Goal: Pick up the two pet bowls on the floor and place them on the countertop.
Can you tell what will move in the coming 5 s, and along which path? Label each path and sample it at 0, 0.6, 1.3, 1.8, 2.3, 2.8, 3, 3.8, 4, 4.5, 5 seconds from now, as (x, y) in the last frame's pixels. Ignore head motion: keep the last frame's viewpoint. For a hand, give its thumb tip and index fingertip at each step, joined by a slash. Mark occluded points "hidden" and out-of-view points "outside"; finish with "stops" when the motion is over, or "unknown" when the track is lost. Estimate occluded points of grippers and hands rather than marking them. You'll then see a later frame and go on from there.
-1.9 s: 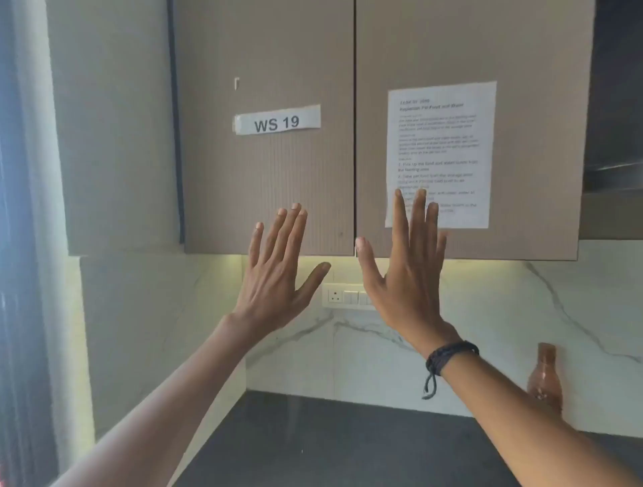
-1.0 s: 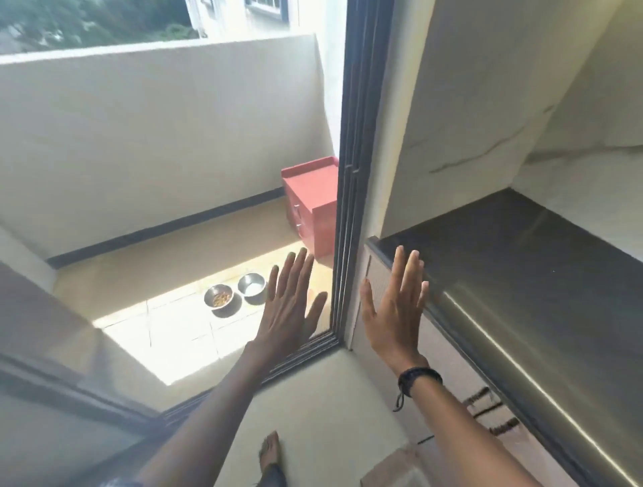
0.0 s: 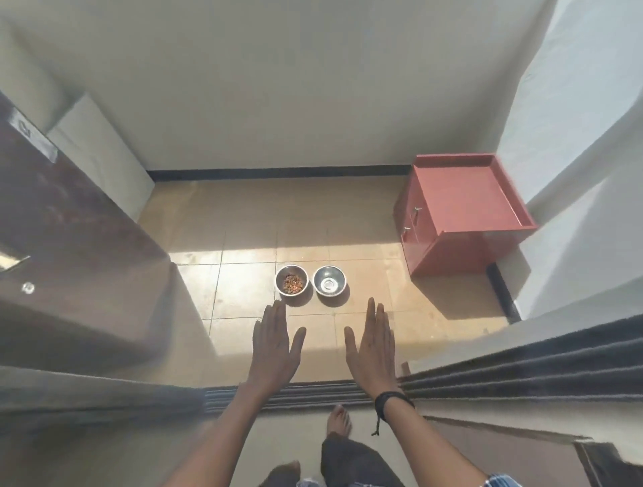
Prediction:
steel bowl with kibble: (291, 281) (291, 281) (291, 281) (291, 278) (299, 263) (303, 249) (306, 248) (365, 358) (420, 455) outside hidden
steel water bowl: (330, 281) (330, 281) (330, 281) (329, 281) (338, 269) (370, 256) (384, 257) (473, 435) outside outside hidden
left hand: (301, 327)/(279, 300) (299, 269)/(284, 258) (286, 285)/(281, 293) (290, 291)/(288, 291) (295, 276)/(293, 273) (296, 272)/(290, 262) (296, 275)/(290, 261) (325, 371)/(332, 342) (357, 440)/(374, 409) outside outside
right hand: (350, 327)/(375, 300) (337, 266)/(350, 249) (332, 284)/(346, 290) (332, 295)/(339, 289) (343, 285)/(346, 280) (380, 275)/(383, 269) (398, 279)/(400, 273) outside/(486, 483) outside outside unknown

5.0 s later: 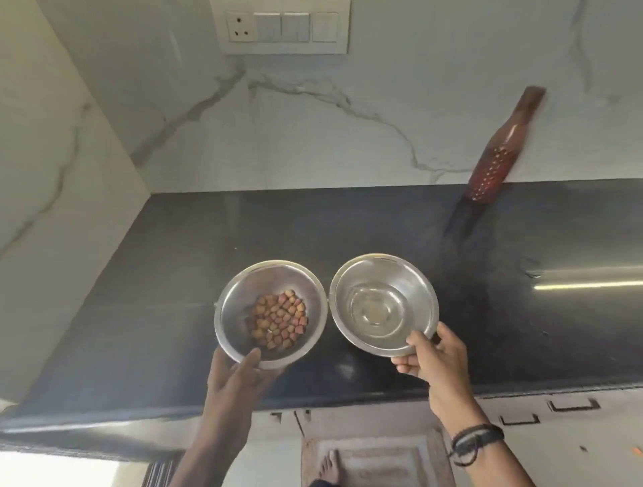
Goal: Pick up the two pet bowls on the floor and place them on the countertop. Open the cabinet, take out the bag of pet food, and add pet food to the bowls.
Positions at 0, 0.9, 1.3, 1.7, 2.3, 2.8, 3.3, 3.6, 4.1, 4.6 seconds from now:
steel bowl with kibble: (271, 313) (342, 225) (353, 225) (369, 233) stops
steel water bowl: (384, 304) (421, 228) (422, 229) (437, 234) stops
left hand: (256, 355)/(252, 334) (322, 271)/(309, 260) (326, 271)/(313, 264) (323, 269)/(300, 271) outside outside outside outside outside outside
right hand: (410, 336)/(408, 332) (437, 265)/(435, 261) (434, 263)/(434, 259) (436, 260)/(453, 263) (461, 41)/outside outside outside outside unknown

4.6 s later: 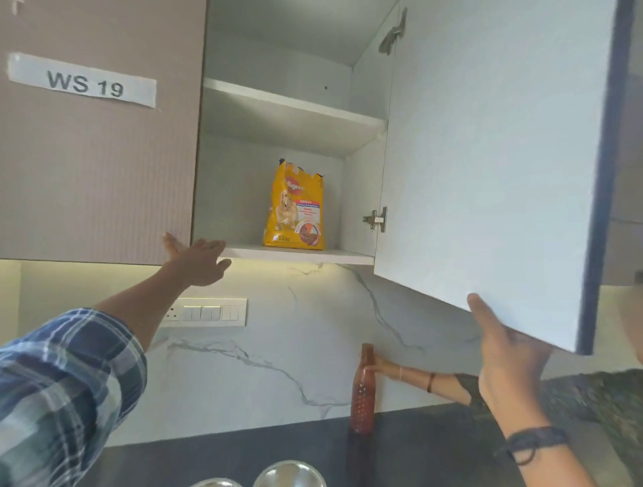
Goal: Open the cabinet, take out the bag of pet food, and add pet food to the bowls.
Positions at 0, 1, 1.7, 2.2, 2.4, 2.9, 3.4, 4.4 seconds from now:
cabinet door with instruction sheet: (492, 156) (370, 159) (370, 159) (370, 159) (370, 159) (370, 159) (370, 159) hidden
yellow pet food bag: (295, 208) (295, 208) (295, 208) (294, 213) (294, 212) (292, 212) (271, 232) outside
left hand: (229, 259)/(221, 240) (225, 238)/(221, 236) (227, 218)/(215, 211) (225, 217)/(210, 216) (225, 218)/(209, 218) (223, 217)/(209, 219) (253, 213)/(248, 209) outside
right hand: (474, 298)/(487, 297) (282, 223)/(314, 216) (296, 195)/(331, 209) (298, 209)/(305, 215) (297, 211)/(308, 214) (298, 210)/(302, 212) (293, 216)/(292, 227) outside

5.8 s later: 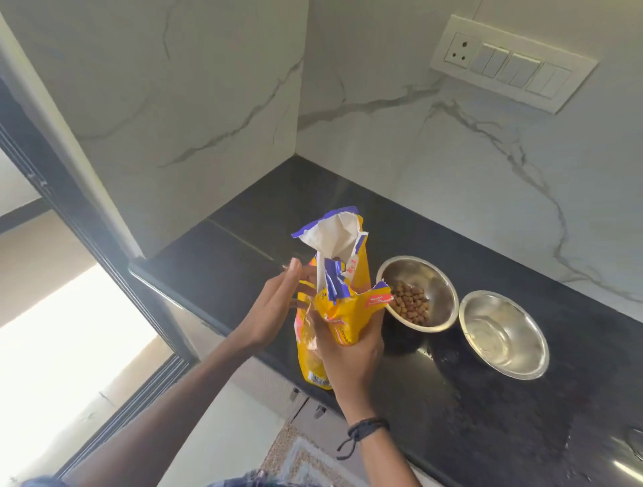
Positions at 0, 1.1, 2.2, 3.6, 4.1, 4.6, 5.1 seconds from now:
yellow pet food bag: (335, 296) (355, 303) (457, 325) (506, 341) (498, 332) (493, 333) (493, 339)
left hand: (297, 258)/(329, 272) (306, 204)/(310, 215) (409, 282)/(427, 288) (463, 327)/(488, 335) (436, 324)/(480, 334) (439, 325)/(477, 330) (443, 328)/(478, 332)
right hand: (310, 314)/(364, 283) (333, 316)/(414, 287) (484, 281)/(496, 280) (474, 283)/(468, 277) (482, 286)/(476, 273) (480, 285)/(475, 274) (466, 289)/(465, 275)

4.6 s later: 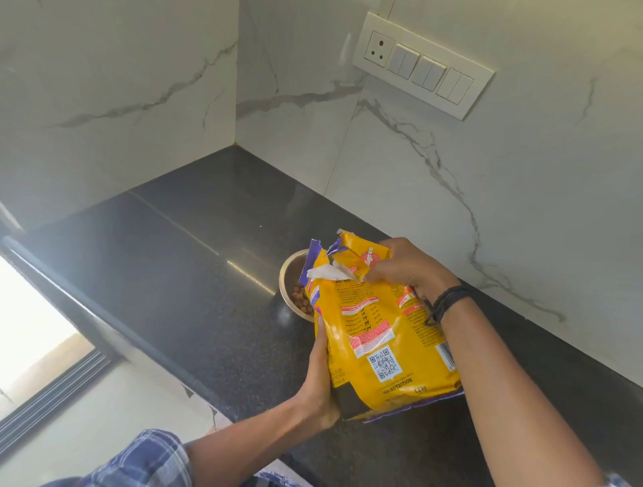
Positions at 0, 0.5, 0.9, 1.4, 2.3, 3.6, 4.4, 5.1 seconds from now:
left hand: (325, 319)/(366, 327) (326, 321)/(367, 329) (327, 317)/(373, 327) (326, 317)/(363, 326) (326, 316)/(368, 324) (333, 309)/(373, 322) (331, 306)/(374, 317) (331, 302)/(376, 312)
right hand: (367, 280)/(369, 270) (350, 283)/(357, 269) (341, 284)/(354, 265) (364, 272)/(369, 261) (346, 280)/(362, 269) (322, 257)/(345, 266) (344, 268)/(361, 265) (332, 279)/(342, 270)

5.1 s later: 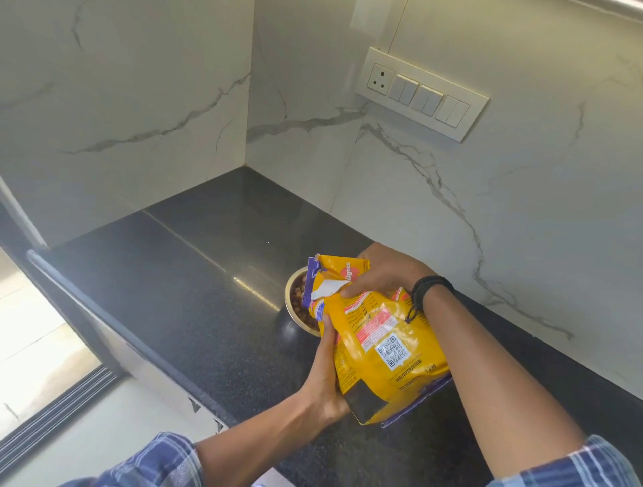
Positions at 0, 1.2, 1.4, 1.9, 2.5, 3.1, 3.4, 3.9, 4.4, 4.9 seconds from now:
yellow pet food bag: (377, 339) (390, 343) (391, 344) (389, 342) (382, 343) (391, 340) (391, 334) (389, 336) (397, 337) (401, 340)
left hand: (336, 315)/(380, 326) (343, 320)/(389, 330) (343, 321)/(389, 333) (322, 326)/(379, 331) (344, 326)/(385, 334) (338, 327)/(383, 334) (344, 323)/(385, 331) (354, 324)/(393, 329) (348, 320)/(391, 330) (354, 322)/(396, 334)
right hand: (337, 293)/(346, 285) (347, 297)/(356, 289) (350, 300)/(357, 289) (357, 295)/(359, 282) (340, 299)/(351, 291) (358, 294)/(359, 282) (354, 287)/(363, 280) (348, 292)/(358, 284) (360, 290)/(366, 280) (362, 290)/(370, 281)

